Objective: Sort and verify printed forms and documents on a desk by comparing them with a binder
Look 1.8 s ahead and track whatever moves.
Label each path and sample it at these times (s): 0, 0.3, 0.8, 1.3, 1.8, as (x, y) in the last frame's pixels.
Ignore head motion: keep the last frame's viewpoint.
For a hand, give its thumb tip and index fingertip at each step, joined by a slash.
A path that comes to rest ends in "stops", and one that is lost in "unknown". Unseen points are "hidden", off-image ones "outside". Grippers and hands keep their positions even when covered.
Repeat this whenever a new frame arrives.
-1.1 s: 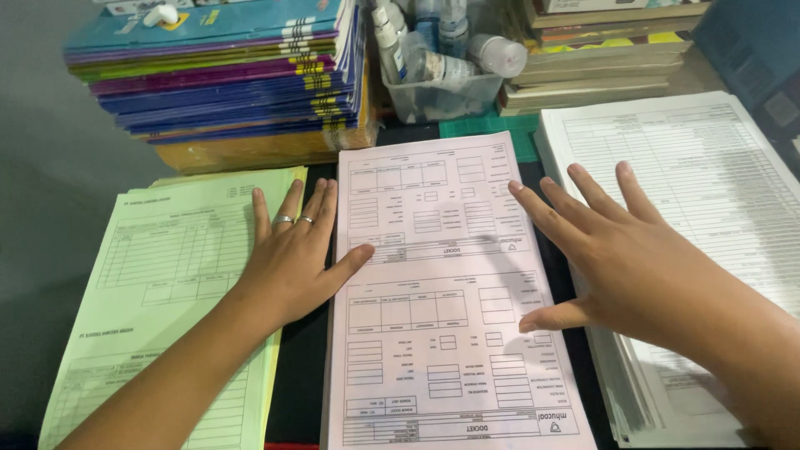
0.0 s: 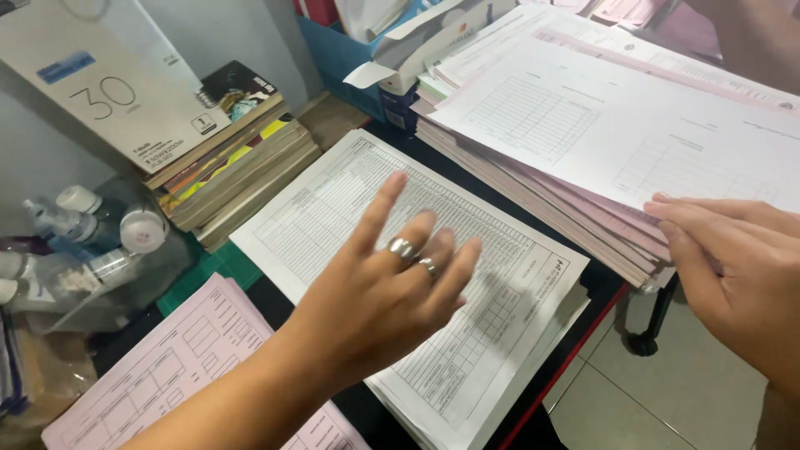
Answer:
white printed form with two tables: (638, 131) (616, 133) (610, 162) (510, 239) (406, 280)
left hand: (453, 291)/(472, 245) (534, 196)/(561, 195) (524, 162)/(535, 196) (408, 263)/(410, 279) (273, 342)/(237, 207)
right hand: (668, 222)/(650, 199) (647, 226)/(658, 216) (649, 290)/(686, 234) unknown

